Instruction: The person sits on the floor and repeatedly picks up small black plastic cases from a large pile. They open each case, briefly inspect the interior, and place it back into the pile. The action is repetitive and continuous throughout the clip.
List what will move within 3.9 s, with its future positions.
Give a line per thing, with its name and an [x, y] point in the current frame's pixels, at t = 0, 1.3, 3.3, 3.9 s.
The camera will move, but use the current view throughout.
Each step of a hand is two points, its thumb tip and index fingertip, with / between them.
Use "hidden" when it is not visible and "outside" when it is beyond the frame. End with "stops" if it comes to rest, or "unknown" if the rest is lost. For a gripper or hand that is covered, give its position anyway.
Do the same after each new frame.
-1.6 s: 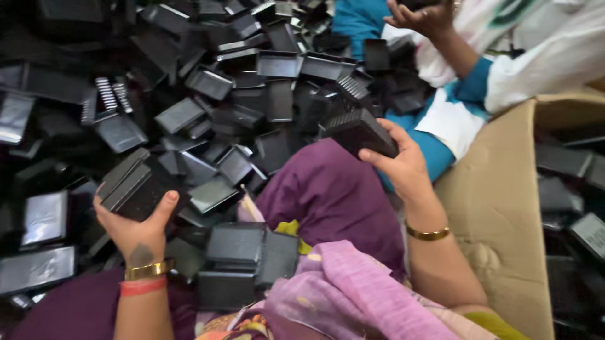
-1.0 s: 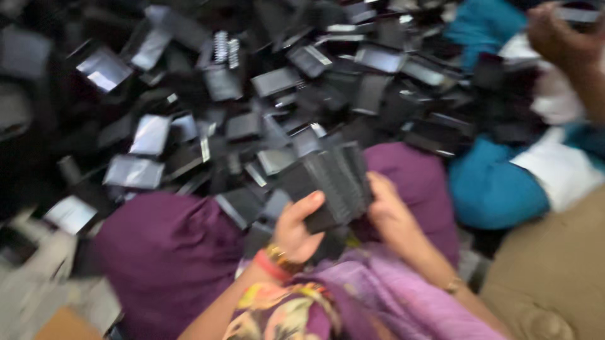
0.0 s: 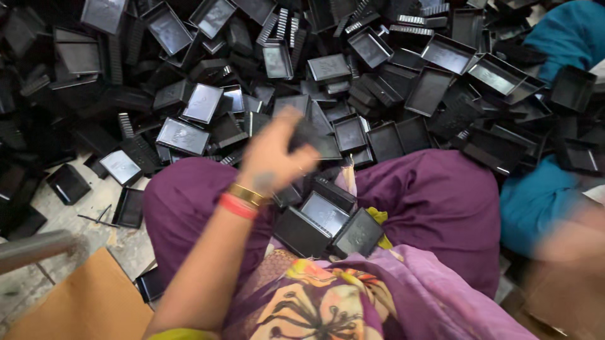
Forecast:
stack of black ribbed plastic cases: hidden hidden [305, 186] [287, 101]
black plastic case: hidden [338, 199] [338, 199] [346, 182]
left hand: [307, 156]/[297, 126] [300, 137]/[259, 93] [314, 192]/[304, 166] [279, 115]/[281, 112]
right hand: [570, 216]/[598, 172] [350, 128]/[344, 116] outside [348, 176]/[355, 157]

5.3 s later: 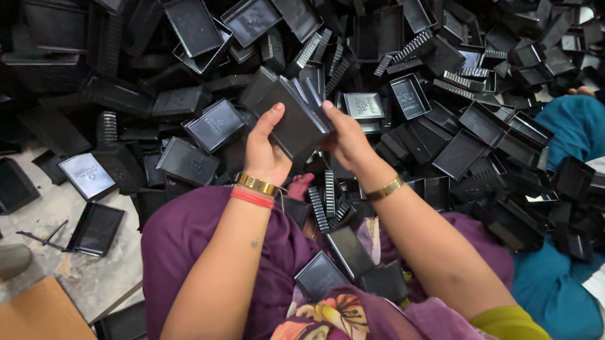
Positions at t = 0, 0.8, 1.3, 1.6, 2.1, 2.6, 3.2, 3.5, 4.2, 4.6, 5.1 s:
stack of black ribbed plastic cases: [287, 113] [308, 118] [274, 111] [269, 110] [192, 108] [238, 101] [261, 121] [452, 257] hidden hidden hidden
black plastic case: [322, 278] [322, 278] [322, 278] [322, 278] [322, 278] [322, 278] [322, 278] [313, 276] [299, 275] [297, 156] [337, 199]
black plastic case: [383, 282] [383, 282] [383, 282] [383, 282] [383, 282] [383, 282] [383, 282] [383, 282] [383, 282] [347, 274] [369, 201]
left hand: [275, 111]/[280, 106] [292, 117]/[313, 113] [212, 131]/[260, 106] [209, 131]/[258, 96] [145, 126]/[170, 81] [205, 99]/[227, 92] [244, 122]/[257, 105] [438, 290]/[441, 199] [324, 260]/[344, 221] [295, 143]/[295, 117] [348, 184]/[344, 155]
right hand: [328, 105]/[312, 112] [350, 92]/[322, 98] [306, 174]/[309, 161] [297, 205]/[304, 185] [306, 157]/[320, 149] [306, 162]/[315, 136] unknown

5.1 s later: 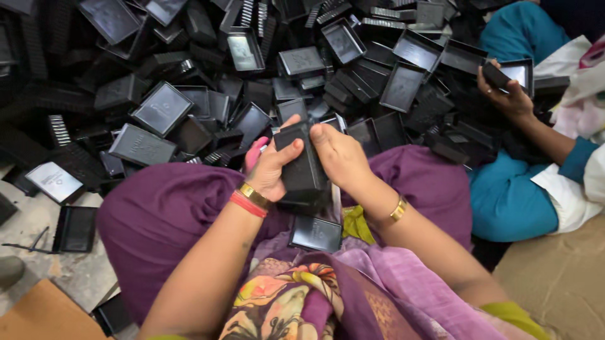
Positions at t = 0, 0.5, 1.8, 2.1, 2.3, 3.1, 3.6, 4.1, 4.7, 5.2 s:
black plastic case: [297, 162] [263, 127] [276, 153] hidden hidden hidden hidden hidden hidden hidden
black plastic case: [323, 156] [331, 133] hidden hidden hidden hidden hidden hidden hidden hidden
left hand: [298, 144]/[294, 119] [244, 116]/[256, 107] [282, 142]/[281, 125] [432, 160]/[433, 142] [529, 217]/[538, 199] [603, 216]/[604, 194] [397, 76]/[392, 44] outside [251, 103]/[248, 93] [171, 111]/[169, 99]
right hand: [318, 129]/[317, 136] [342, 131]/[336, 129] [276, 187]/[295, 151] [337, 166]/[359, 136] [481, 158]/[500, 138] outside [355, 212]/[348, 158] [300, 146]/[322, 145] [293, 201]/[298, 199] [308, 149]/[313, 143]

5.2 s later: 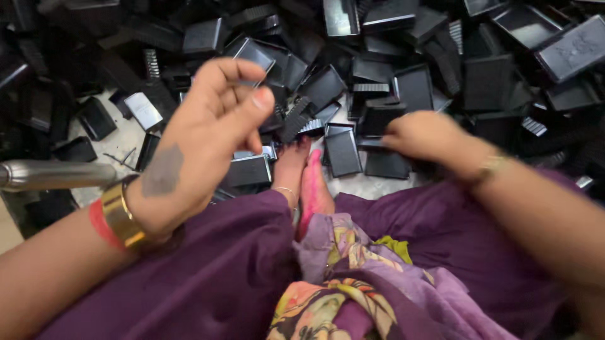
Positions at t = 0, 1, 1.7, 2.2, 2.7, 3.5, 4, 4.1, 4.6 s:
black ribbed case half: hidden hidden hidden [348, 147] [350, 141] [317, 124] [325, 80] [328, 72] [315, 90]
smooth black case half: hidden hidden hidden hidden hidden [343, 154] [345, 125] [361, 115] [378, 162]
left hand: [260, 95]/[260, 77] outside [246, 33]/[258, 40] [331, 164]/[334, 167] [331, 143]/[323, 137] [327, 118]/[308, 107] [315, 54]/[312, 53] [313, 38]/[323, 46] [310, 74]/[319, 77]
right hand: [391, 146]/[399, 140] [453, 163]/[440, 157] [456, 69]/[446, 59] [368, 147]/[369, 136] [356, 141]/[362, 120] [342, 178]/[339, 156] [371, 134]/[367, 106] [394, 122]/[387, 92] [379, 142]/[366, 134]

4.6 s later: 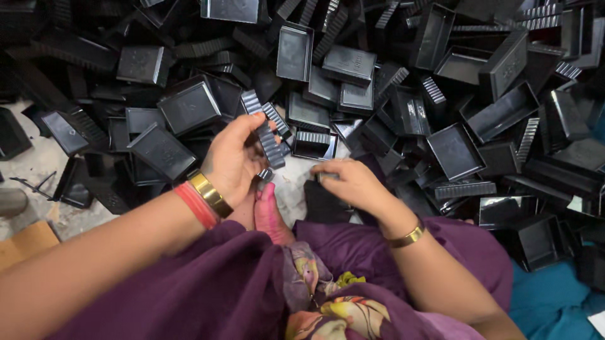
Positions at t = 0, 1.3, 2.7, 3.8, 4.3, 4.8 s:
black ribbed case half: [262, 129] [283, 154] [308, 125] hidden hidden hidden
black plastic case half: [314, 144] [320, 152] [326, 146] [317, 199] hidden hidden
smooth black case half: [190, 106] [190, 106] [190, 106] [190, 106] [224, 101] [277, 133]
left hand: [257, 115]/[267, 117] [309, 158]/[293, 129] [317, 138]/[298, 87] [266, 120]/[257, 107] [208, 119]/[193, 86] [270, 74]/[272, 89]
right hand: [327, 179]/[316, 169] [327, 146]/[341, 118] [340, 141]/[327, 125] [323, 188]/[324, 185] [319, 160]/[331, 147] [330, 158]/[333, 130]

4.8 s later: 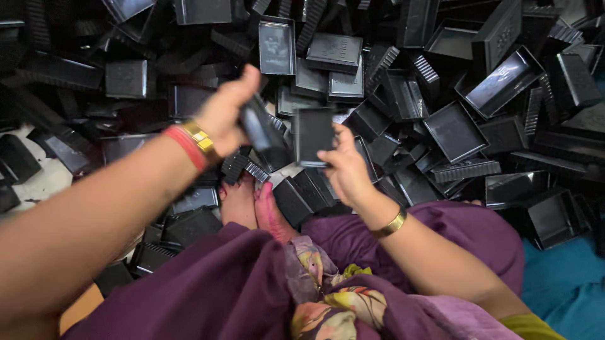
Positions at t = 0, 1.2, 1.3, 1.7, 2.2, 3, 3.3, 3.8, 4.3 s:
smooth black case half: [265, 134] [292, 165] [292, 167] [298, 166] [287, 166] hidden hidden hidden hidden
black case half: [314, 137] [304, 103] [304, 103] [304, 103] [304, 103] hidden hidden hidden hidden
black ribbed case half: hidden [305, 145] [307, 135] [313, 131] [293, 154] [327, 142] [354, 118] [319, 136] [336, 138]
smooth black case half: hidden hidden hidden hidden hidden hidden hidden [280, 145] [310, 145]
left hand: [254, 73]/[259, 88] [287, 152]/[259, 132] [287, 155]/[262, 136] [289, 155]/[270, 132] [273, 147]/[262, 140] [313, 122]/[318, 103] [292, 118]/[296, 105] [301, 141]/[300, 123] [316, 153]/[294, 113]
right hand: [326, 151]/[327, 121] [308, 152]/[319, 141] [309, 153]/[318, 141] [318, 157]/[313, 134] [302, 184]/[308, 155] [321, 162]/[312, 134] [373, 118]/[341, 116] [344, 137]/[316, 132] [344, 142]/[326, 127]

